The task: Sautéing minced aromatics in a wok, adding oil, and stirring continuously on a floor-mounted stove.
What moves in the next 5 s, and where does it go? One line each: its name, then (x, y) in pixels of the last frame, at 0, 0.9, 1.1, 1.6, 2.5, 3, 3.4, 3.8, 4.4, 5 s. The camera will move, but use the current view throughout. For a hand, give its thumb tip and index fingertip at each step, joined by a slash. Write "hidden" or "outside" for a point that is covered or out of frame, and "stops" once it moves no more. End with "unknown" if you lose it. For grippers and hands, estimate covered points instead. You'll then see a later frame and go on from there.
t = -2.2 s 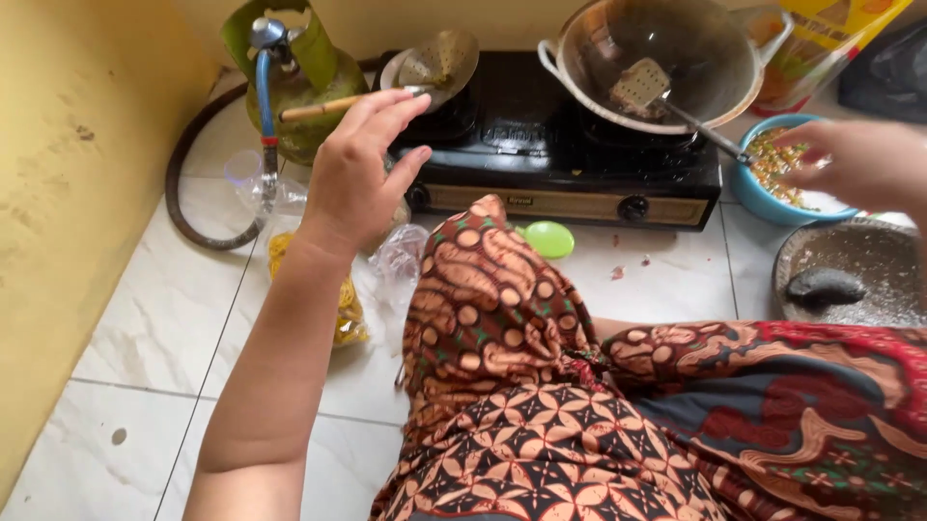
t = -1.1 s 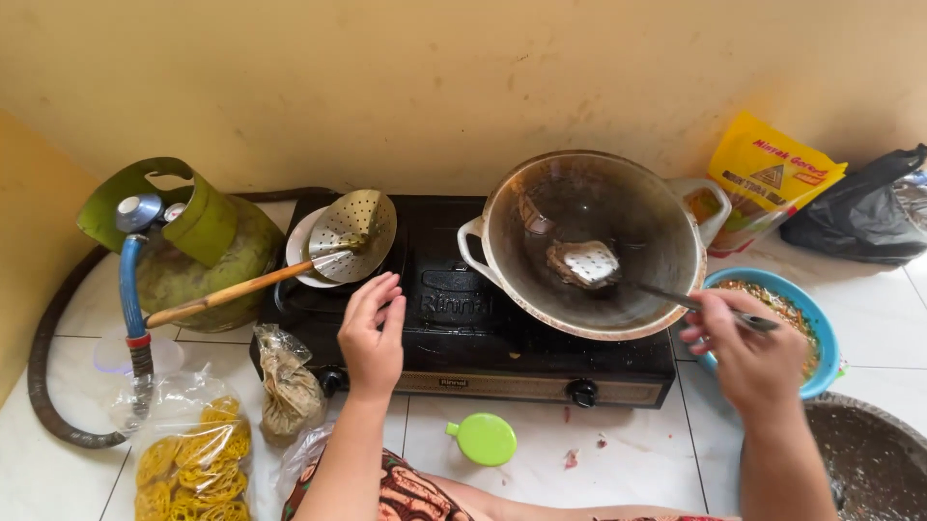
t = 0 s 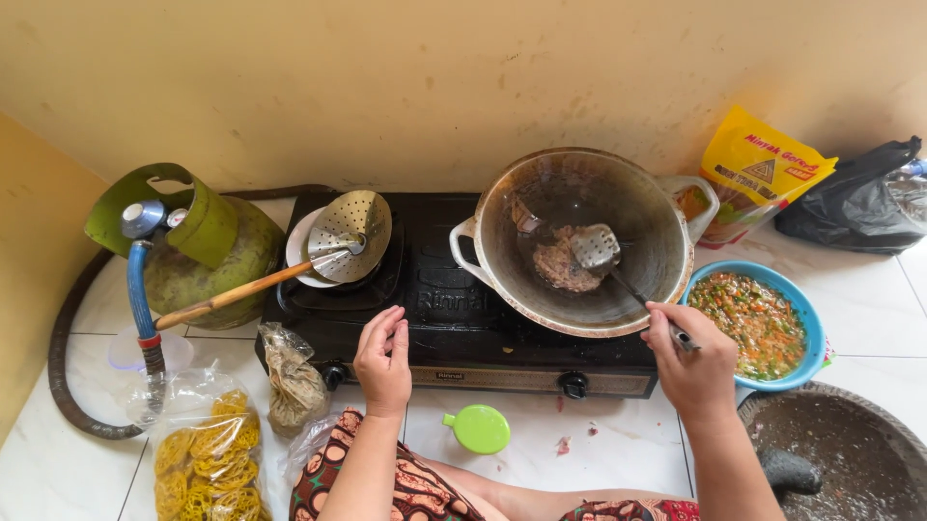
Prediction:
metal slotted spatula: (626, 285) (620, 276) (610, 298) (616, 300) (610, 295) (622, 268) (618, 282) (636, 298) (646, 305) (646, 305)
left hand: (403, 325)/(402, 310) (397, 328)/(396, 314) (398, 327)/(397, 313) (401, 322)/(402, 307) (420, 324)/(421, 308) (422, 321)/(425, 308) (422, 318)/(426, 306) (353, 302)/(343, 282) (225, 307)/(225, 295) (212, 315)/(208, 318)
right hand: (655, 313)/(647, 308) (646, 316)/(643, 306) (653, 317)/(642, 311) (667, 311)/(649, 316) (642, 317)/(633, 312) (655, 314)/(643, 311) (633, 313)/(621, 315) (686, 335)/(687, 299) (823, 352)/(825, 340) (836, 361)/(826, 354)

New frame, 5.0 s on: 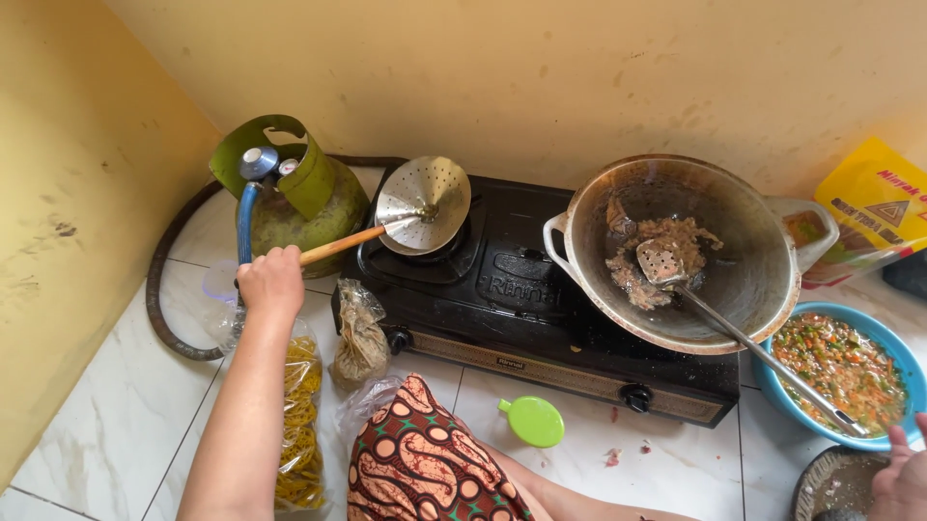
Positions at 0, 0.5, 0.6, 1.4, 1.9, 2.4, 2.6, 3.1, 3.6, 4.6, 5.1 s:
round skimmer with wooden handle: (382, 229) (389, 219) (397, 221) (427, 225) (443, 225) (460, 224) (469, 213) (478, 201) (587, 155) (814, 208) (815, 206)
small white bowl of oil: (416, 229) (416, 229) (416, 229) (416, 229) (416, 229) (428, 222) (429, 218) (427, 211) (483, 189) (639, 207) (654, 201)
left hand: (294, 265)/(290, 267) (324, 288)/(311, 281) (337, 293)/(322, 286) (401, 307)/(399, 299) (380, 261)/(364, 249) (419, 249)/(400, 236) (418, 249)/(402, 236) (406, 243)/(393, 225) (438, 217)/(427, 195) (556, 217)/(555, 194) (564, 205)/(566, 185)

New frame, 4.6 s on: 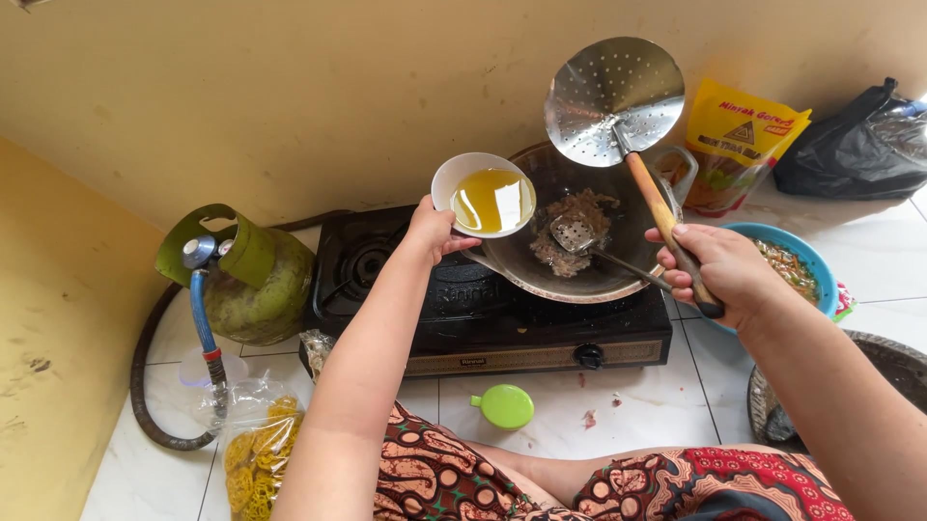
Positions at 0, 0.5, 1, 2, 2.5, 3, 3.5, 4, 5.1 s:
round skimmer with wooden handle: (632, 156) (633, 154) (631, 152) (588, 163) (511, 178) (393, 210) (351, 255) (347, 276) (334, 278)
small white bowl of oil: (482, 195) (491, 187) (490, 183) (443, 185) (340, 232) (329, 257) (330, 268) stops
left hand: (450, 221)/(447, 200) (451, 209)/(453, 190) (453, 215)/(454, 204) (416, 222)/(420, 205) (343, 262)/(340, 246) (339, 287)/(327, 276) (344, 290)/(331, 276) (308, 293)/(320, 297) (283, 259)/(232, 242)
right hand: (678, 227)/(651, 234) (677, 226)/(650, 233) (677, 223)/(649, 228) (644, 224)/(618, 232) (577, 231)/(552, 238) (455, 253)/(443, 263) (400, 291)/(391, 300) (392, 312)/(386, 320) (682, 303)/(706, 280)

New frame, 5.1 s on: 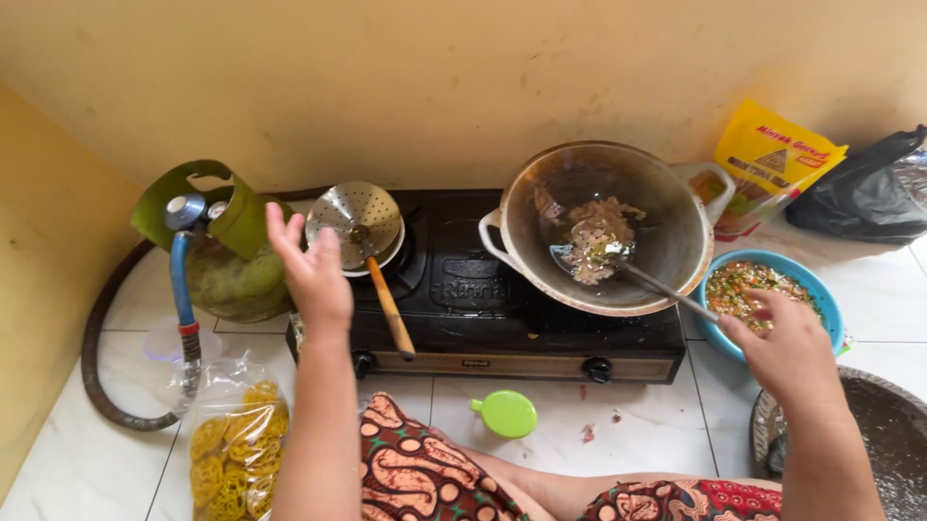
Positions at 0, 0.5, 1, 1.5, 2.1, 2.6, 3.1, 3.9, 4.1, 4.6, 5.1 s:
metal slotted spatula: (655, 285) (641, 258) (653, 261) (650, 254) (617, 264) (623, 261) (668, 247) (660, 242) (652, 263) stops
left hand: (327, 234)/(272, 211) (460, 273)/(440, 240) (457, 272)/(441, 242) (444, 267)/(429, 240) (452, 272)/(436, 242) (450, 271)/(435, 242) (448, 271)/(434, 243) (449, 270)/(435, 242) (450, 269)/(437, 240) (454, 264)/(442, 235) (450, 293)/(441, 264)
right hand: (731, 316)/(754, 296) (693, 256)/(674, 270) (677, 272)/(664, 291) (660, 283)/(655, 296) (647, 295)/(644, 295) (643, 296)/(640, 293) (685, 292)/(686, 281) (691, 283)/(685, 277) (702, 287)/(691, 283) (704, 269)/(692, 276) (686, 258)/(677, 270)

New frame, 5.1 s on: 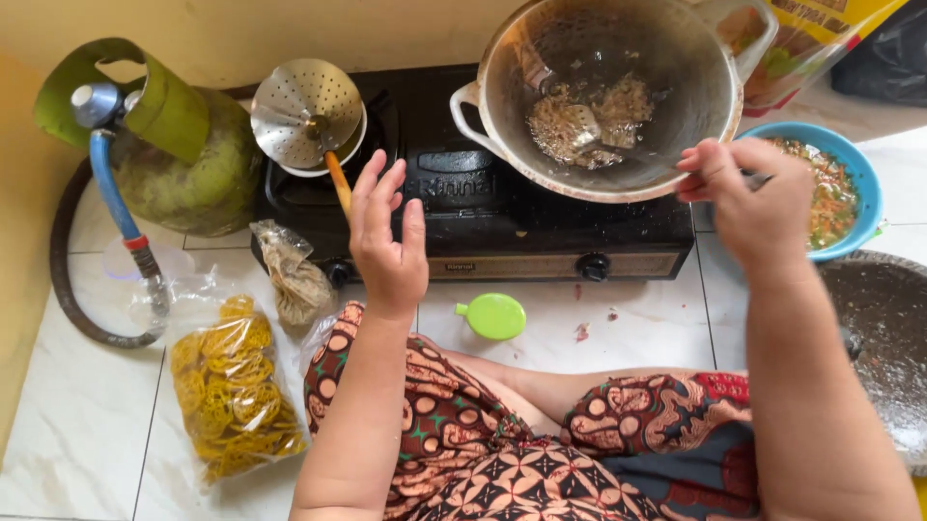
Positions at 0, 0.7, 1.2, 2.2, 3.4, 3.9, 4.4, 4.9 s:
metal slotted spatula: (652, 156) (677, 170) stops
black stove knob: (592, 266) (592, 266) (592, 266) (595, 247) (597, 242) (592, 248) stops
left hand: (414, 204)/(399, 167) (450, 214)/(431, 166) (503, 204)/(469, 196) (469, 197)/(449, 149) (468, 222)/(452, 179) (469, 228)/(459, 187) (475, 242)/(468, 202) (477, 225)/(463, 180)
right hand: (703, 144)/(690, 161) (742, 175)/(764, 147) (717, 211)/(731, 221) (598, 263)/(607, 249) (600, 255)/(612, 249) (600, 258)/(622, 243) (678, 246)/(700, 234) (723, 227)/(753, 207)

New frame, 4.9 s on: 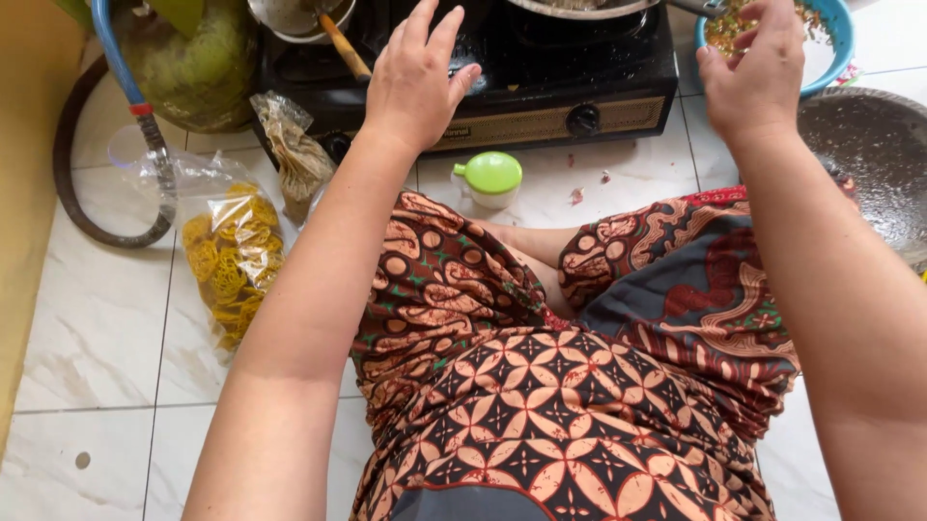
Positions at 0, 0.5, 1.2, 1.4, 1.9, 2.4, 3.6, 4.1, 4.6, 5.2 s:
metal slotted spatula: (690, 4) outside outside outside outside outside outside outside outside outside
left hand: (470, 67)/(453, 9) outside (452, 1)/outside (454, 3)/outside (453, 10)/outside stops
right hand: (716, 49)/(745, 13) outside outside outside outside outside outside outside outside outside

